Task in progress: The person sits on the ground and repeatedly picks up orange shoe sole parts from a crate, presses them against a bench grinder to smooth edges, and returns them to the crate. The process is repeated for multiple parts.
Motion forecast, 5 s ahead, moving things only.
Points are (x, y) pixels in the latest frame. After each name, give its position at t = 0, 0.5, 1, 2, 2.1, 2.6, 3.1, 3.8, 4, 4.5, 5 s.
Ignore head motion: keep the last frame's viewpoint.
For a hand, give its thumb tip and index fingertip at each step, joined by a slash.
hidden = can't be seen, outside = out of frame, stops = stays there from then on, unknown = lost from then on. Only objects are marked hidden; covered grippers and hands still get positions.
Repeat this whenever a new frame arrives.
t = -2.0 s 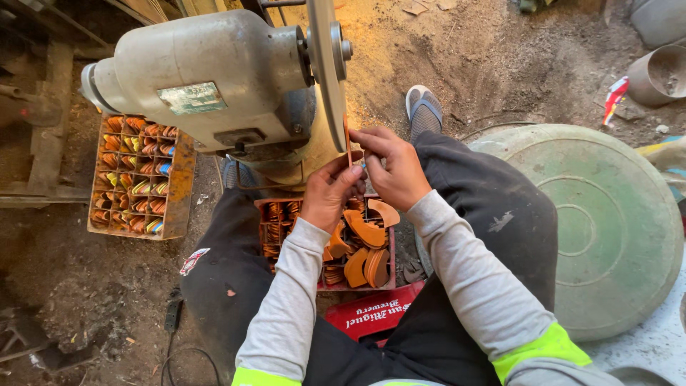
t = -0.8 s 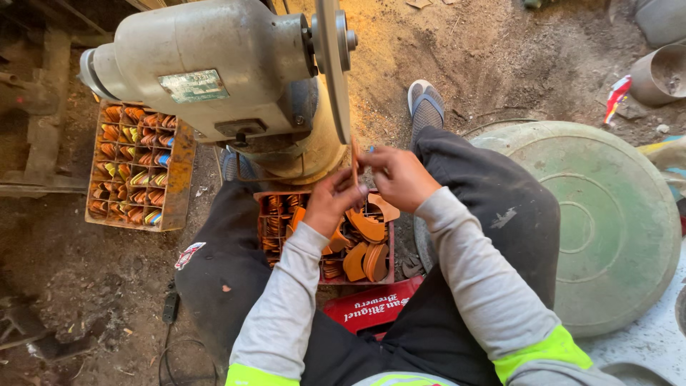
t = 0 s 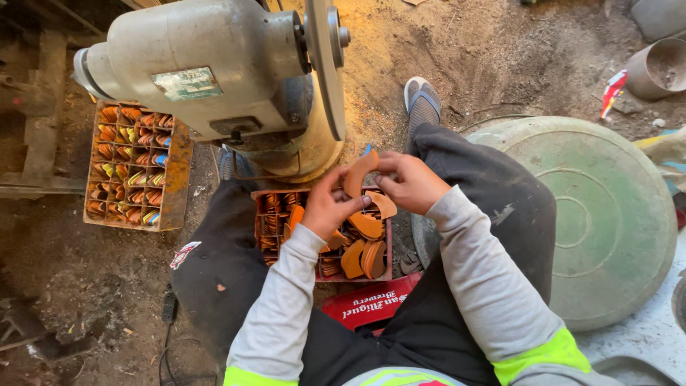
orange curved sole piece: (359, 172) (381, 163) (376, 188) (380, 203) stops
orange curved sole piece: hidden hidden hidden hidden hidden (347, 210) (361, 159) (345, 130) (344, 130) (353, 146) (345, 139)
left hand: (369, 195)/(358, 168) (374, 202)/(366, 185) (352, 209)/(343, 187) (348, 212)/(340, 189) (347, 211)/(339, 189) (336, 206)/(325, 192) (370, 191)/(362, 168) (358, 157)/(360, 151) (356, 159)/(359, 151) (367, 177)/(361, 160) (358, 172)/(358, 159)
right hand: (376, 180)/(357, 170) (365, 172)/(366, 169) (375, 184)/(376, 175) (357, 231)/(358, 212) (357, 232)/(357, 213) (349, 210)/(353, 196) (363, 162)/(369, 145) (363, 137)/(348, 115) (368, 143)/(347, 117) (365, 151)/(354, 131) (370, 156)/(350, 129)

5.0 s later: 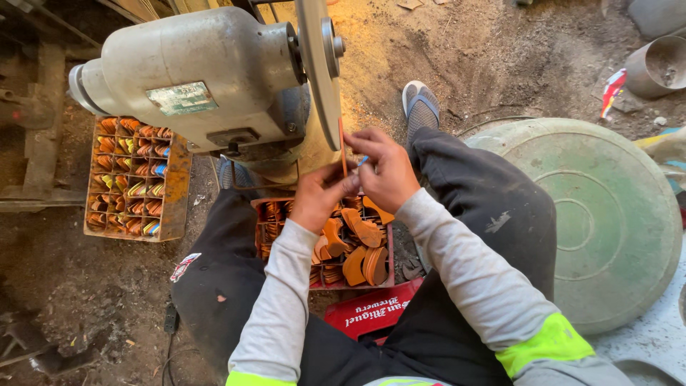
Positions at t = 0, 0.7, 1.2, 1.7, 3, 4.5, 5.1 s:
orange curved sole piece: (343, 147) (371, 174) (344, 138) (347, 155) (340, 136) (364, 203) (381, 211)
left hand: (357, 180)/(357, 166) (364, 195)/(354, 172) (350, 162)/(360, 166) (355, 177)/(362, 178) (350, 166)/(357, 169) (346, 219)/(337, 196) (346, 219)/(337, 196)
right hand: (368, 163)/(348, 137) (376, 171)/(372, 155) (367, 145)/(351, 130) (376, 163)/(352, 148) (366, 157)/(346, 136) (357, 221)/(362, 209) (347, 225)/(351, 219)

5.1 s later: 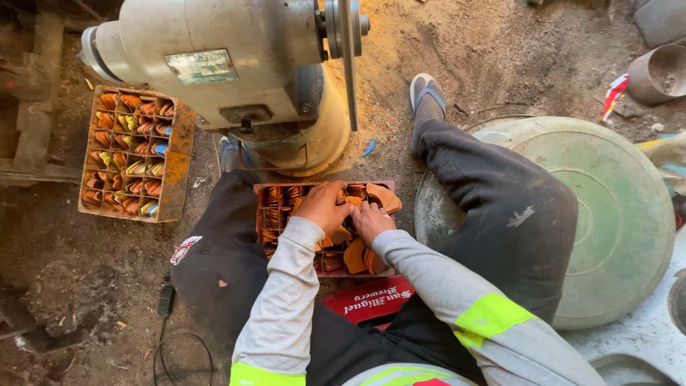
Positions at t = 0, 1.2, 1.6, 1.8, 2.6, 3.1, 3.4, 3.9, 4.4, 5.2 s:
orange curved sole piece: hidden (362, 186) (373, 145) (367, 129) (364, 132) (362, 143) (359, 123) (370, 159) (367, 133) (380, 163)
left hand: (351, 206)/(343, 182) (365, 192)/(360, 190) (364, 173)/(371, 168) (365, 161)/(369, 152) (363, 165)/(362, 152) (362, 173)/(362, 160) (361, 161)/(365, 149) (371, 186)/(363, 168) (370, 166)/(369, 151) (377, 189)/(359, 170)
right hand: (351, 213)/(355, 207) (369, 185)/(366, 171) (380, 148)/(379, 131) (372, 133)/(371, 117) (382, 144)/(369, 128) (383, 157)/(365, 142) (378, 138)/(364, 116) (387, 183)/(371, 164) (388, 145)/(371, 123) (394, 163)/(390, 142)

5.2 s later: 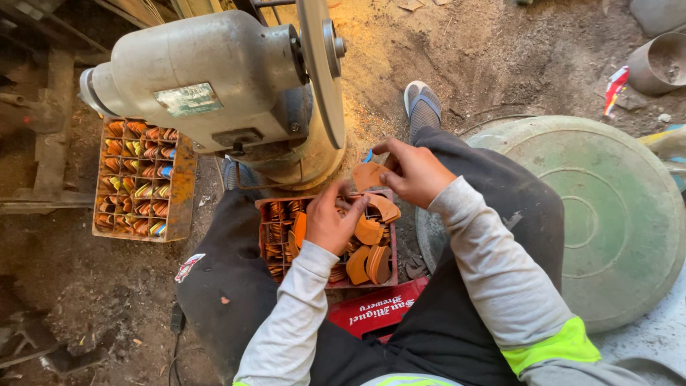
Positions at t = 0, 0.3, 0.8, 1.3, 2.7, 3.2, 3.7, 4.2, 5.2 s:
orange curved sole piece: (369, 176) (367, 172) (344, 135) (354, 162) (374, 166) (378, 187) (382, 206) stops
orange curved sole piece: hidden hidden hidden hidden hidden hidden hidden (354, 205) (345, 136)
left hand: (370, 201)/(352, 183) (377, 199)/(361, 171) (355, 164)/(359, 155) (367, 188)/(355, 170) (372, 214)/(376, 185) (355, 214)/(350, 196) (348, 211)/(343, 206) (347, 208)/(341, 201) (354, 166)/(357, 155)
right hand: (384, 175)/(379, 154) (379, 147)/(377, 149) (374, 149)/(349, 128) (385, 169)/(361, 160) (374, 169)/(367, 161) (374, 192)/(372, 186) (352, 242)/(354, 213) (339, 206)/(354, 192) (363, 146)/(348, 124)

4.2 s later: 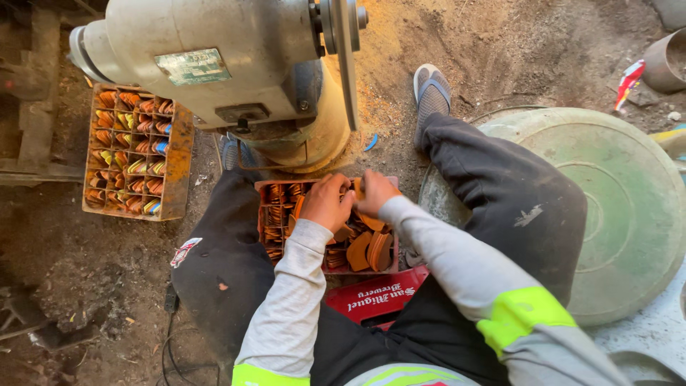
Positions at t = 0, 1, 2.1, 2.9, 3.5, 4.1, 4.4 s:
orange curved sole piece: (359, 190) (356, 116) (356, 113) (355, 118) (379, 154) (354, 112) (357, 124)
left hand: (352, 193)/(346, 185) (364, 149)/(367, 138) (361, 147)/(365, 136) (362, 152)/(365, 139) (380, 192)/(361, 179) (361, 142)/(372, 140) (362, 156)/(371, 153)
right hand: (343, 191)/(360, 176) (376, 129)/(361, 104) (372, 133)/(360, 104) (377, 135)/(360, 99) (395, 161)/(383, 133) (382, 123)/(360, 102) (386, 139)/(360, 115)

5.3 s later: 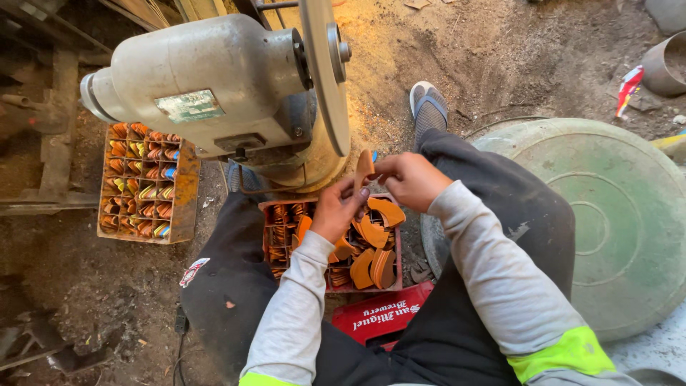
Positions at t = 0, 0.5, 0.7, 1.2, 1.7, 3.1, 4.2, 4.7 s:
orange curved sole piece: (363, 170) (348, 145) (357, 186) (367, 191) (372, 206) (386, 212) stops
orange curved sole piece: hidden hidden hidden hidden hidden (347, 138) (350, 159) (348, 141)
left hand: (368, 189)/(372, 185) (357, 175)/(364, 171) (359, 198)/(349, 186) (356, 207)/(341, 179) (356, 220)/(346, 201) (354, 170)/(359, 169) (360, 191)/(361, 182) (357, 172)/(361, 171)
right hand: (388, 182)/(369, 174) (375, 163)/(356, 147) (391, 196)/(372, 188) (380, 189)/(378, 182) (379, 212)/(381, 202) (367, 151)/(351, 123) (372, 175)/(353, 150) (372, 161)/(352, 129)

